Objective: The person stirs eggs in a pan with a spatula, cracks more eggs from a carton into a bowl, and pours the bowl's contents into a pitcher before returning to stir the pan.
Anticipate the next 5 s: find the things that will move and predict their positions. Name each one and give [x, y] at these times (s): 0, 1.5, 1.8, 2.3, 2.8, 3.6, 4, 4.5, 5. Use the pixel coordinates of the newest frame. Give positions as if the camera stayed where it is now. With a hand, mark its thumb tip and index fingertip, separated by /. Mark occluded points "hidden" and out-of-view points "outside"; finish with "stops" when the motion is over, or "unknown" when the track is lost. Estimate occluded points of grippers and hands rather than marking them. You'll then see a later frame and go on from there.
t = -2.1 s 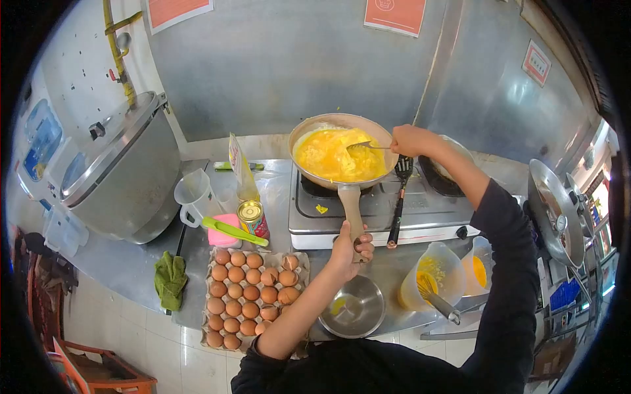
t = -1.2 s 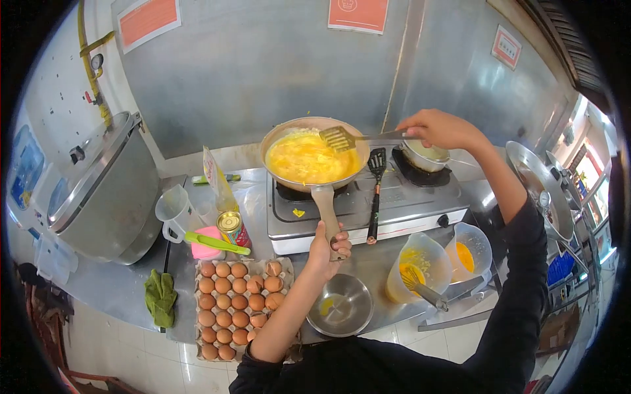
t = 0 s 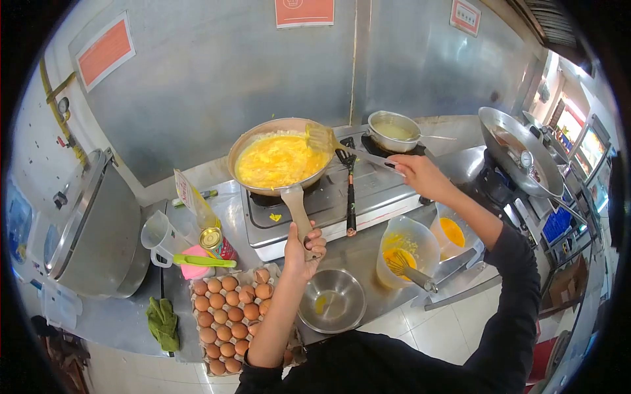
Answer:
metal slotted spatula: [353, 151] [367, 179] stops
brown egg: [240, 330] [240, 330] [240, 330] [240, 330] [240, 330] [236, 329] [248, 318] [319, 296] [322, 293]
brown egg: [242, 347] [242, 347] [242, 347] [242, 347] hidden hidden [273, 332] [333, 297] [351, 294]
left hand: [292, 222]/[311, 223] [286, 226]/[314, 222] [276, 249]/[301, 241] [194, 335]/[188, 327] [217, 352]/[212, 341] [231, 338]/[232, 326] [245, 326]/[241, 310] [313, 296]/[322, 288] [324, 295]/[324, 288]
right hand: [398, 167]/[391, 161] [394, 201]/[394, 204] [395, 197]/[397, 190] [319, 363]/[311, 354] [237, 351]/[230, 344] [242, 357]/[234, 345] [272, 342]/[270, 322] [334, 306]/[338, 289] [345, 300]/[353, 284]

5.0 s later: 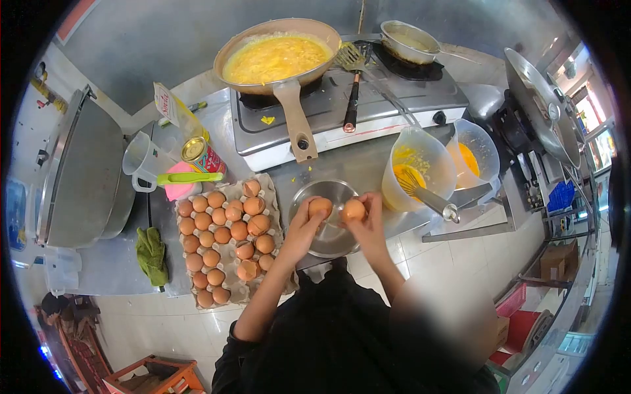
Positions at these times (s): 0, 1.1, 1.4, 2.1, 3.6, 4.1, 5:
brown egg: [319, 208] [257, 245] [230, 273] stops
brown egg: [353, 211] [280, 254] [236, 274] [335, 223] [256, 264] [348, 235] [351, 219]
brown egg: [223, 234] [223, 234] [223, 234] [281, 212] [225, 255] stops
brown egg: [219, 216] [219, 216] [219, 216] [219, 216] [219, 216] [217, 218] [331, 211]
left hand: [321, 210]/[322, 201] [251, 260]/[239, 244] [212, 250]/[202, 239] [274, 216]/[279, 205] [222, 258]/[208, 239] [217, 226]/[210, 208] [330, 218]/[325, 202]
right hand: [346, 218]/[356, 198] [258, 266]/[253, 237] [233, 275]/[224, 240] [338, 220]/[335, 209] [241, 269]/[240, 230] [343, 221]/[339, 214] [338, 221]/[335, 199]

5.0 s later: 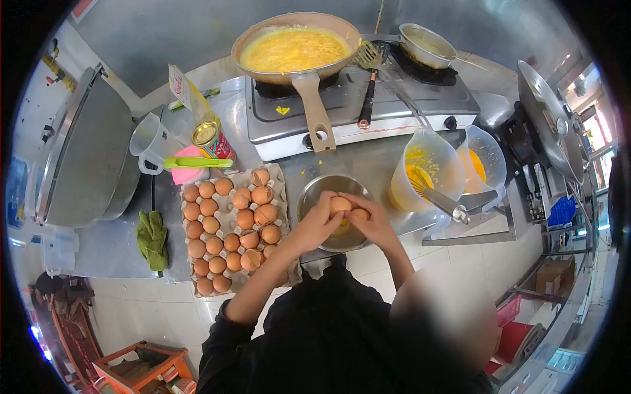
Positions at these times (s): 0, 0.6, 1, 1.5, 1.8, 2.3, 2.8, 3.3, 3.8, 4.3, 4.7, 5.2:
brown egg: [360, 215] [301, 238] [304, 238] [352, 224] [343, 206] [349, 207] [362, 214] [271, 231] [326, 243] [373, 235] [362, 235] [351, 231]
brown egg: [340, 205] [273, 218] [228, 223] stops
brown egg: [224, 186] [224, 186] [224, 186] [282, 198] [330, 207] [331, 203] [341, 205] [235, 206] [225, 204] stops
brown egg: [222, 284] [222, 284] [222, 284] [222, 284] [222, 284] [222, 284] [222, 284] [221, 284] [221, 285] [221, 285] [221, 285] [207, 278]
left hand: [340, 211]/[336, 195] [279, 233]/[271, 205] [223, 196]/[216, 178] [278, 200]/[281, 188] [331, 202]/[341, 199] [331, 205]/[334, 200] [339, 217]/[343, 190] [242, 220]/[227, 198] [218, 292]/[220, 278] [215, 293]/[216, 278] [219, 294]/[220, 280] [216, 283]/[202, 264]
right hand: [348, 216]/[346, 193] [288, 239]/[295, 197] [290, 240]/[292, 205] [360, 216]/[354, 211] [339, 218]/[348, 191] [345, 214]/[348, 196] [353, 218]/[350, 198] [255, 232]/[258, 196] [314, 235]/[314, 221] [383, 219]/[369, 219] [373, 223]/[359, 225] [365, 220]/[353, 222]

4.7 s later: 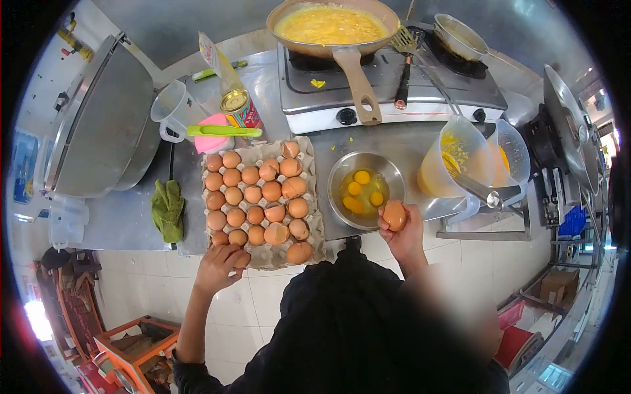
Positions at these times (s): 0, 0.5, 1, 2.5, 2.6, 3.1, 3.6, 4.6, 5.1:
brown egg: [394, 215] [386, 210] [382, 182] [387, 190] [369, 198] [259, 240] [236, 283] [365, 181] [362, 179]
brown egg: [241, 259] [227, 250] [369, 180] [370, 186] [371, 186] [282, 231] [272, 241] [259, 256] [259, 256]
brown egg: [238, 237] [238, 237] [238, 237] [238, 237] [238, 237] [238, 237] [276, 223] [389, 179] [386, 181]
left hand: [238, 269]/[241, 254] [238, 256]/[225, 235] [370, 176]/[379, 166] [378, 194]/[380, 172] [377, 195]/[380, 174] [272, 237]/[253, 214] [218, 282]/[226, 273] [360, 171]/[371, 172] [380, 175]/[382, 171]
right hand: [406, 203]/[393, 204] [399, 199]/[386, 200] [386, 190]/[400, 166] [388, 200]/[388, 174] [392, 202]/[389, 175] [281, 239]/[278, 214] [230, 244]/[228, 238] [389, 194]/[399, 174] [404, 176]/[394, 172]

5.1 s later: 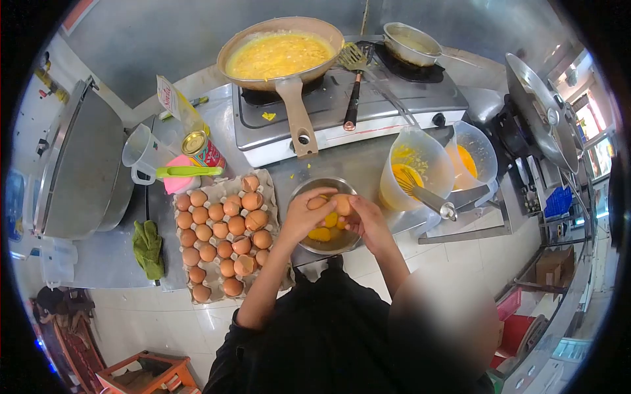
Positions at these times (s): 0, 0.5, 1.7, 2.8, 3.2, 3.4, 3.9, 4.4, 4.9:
brown egg: [318, 205] [325, 207] [212, 273] stops
brown egg: [342, 204] hidden [210, 307] [332, 209] [335, 209] [335, 209] [258, 238] [201, 256] [202, 255]
brown egg: [207, 252] [207, 252] [205, 253] [356, 209] [358, 213] [354, 215] [282, 245] [240, 216] [212, 194]
left hand: [330, 201]/[333, 196] [332, 214]/[326, 198] [209, 298]/[203, 297] [324, 201]/[333, 199] [337, 218]/[335, 200] [334, 221]/[334, 194] [262, 250]/[255, 226] [205, 261]/[183, 249] [187, 226]/[180, 205]
right hand: [355, 199]/[346, 195] [336, 214]/[339, 196] [204, 265]/[198, 249] [349, 220]/[369, 205] [343, 217]/[338, 194] [343, 222]/[337, 198] [263, 248]/[261, 211] [207, 200]/[202, 184] [355, 232]/[350, 206]

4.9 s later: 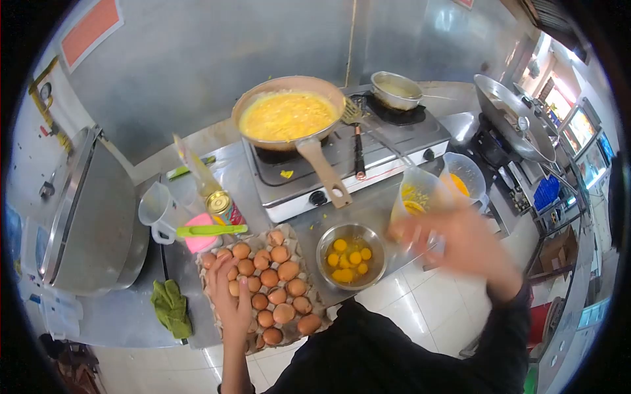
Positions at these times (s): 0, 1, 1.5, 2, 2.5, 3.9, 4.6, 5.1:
metal slotted spatula: [378, 137] [407, 94] [365, 101] [304, 114] [309, 73] [300, 80] [300, 86] [300, 90]
left hand: [242, 279]/[234, 260] [323, 171]/[338, 170] [321, 171]/[336, 169] [317, 170]/[334, 170] [318, 170]/[334, 171] [319, 169]/[332, 170] [314, 171]/[332, 172] [312, 173]/[330, 174]
right hand: [415, 249]/[405, 234] [443, 123]/[431, 112] [401, 78]/[384, 85] [327, 117]/[321, 118] [331, 62]/[327, 68] [320, 58]/[318, 55] [327, 105]/[326, 102] [330, 90]/[330, 90]

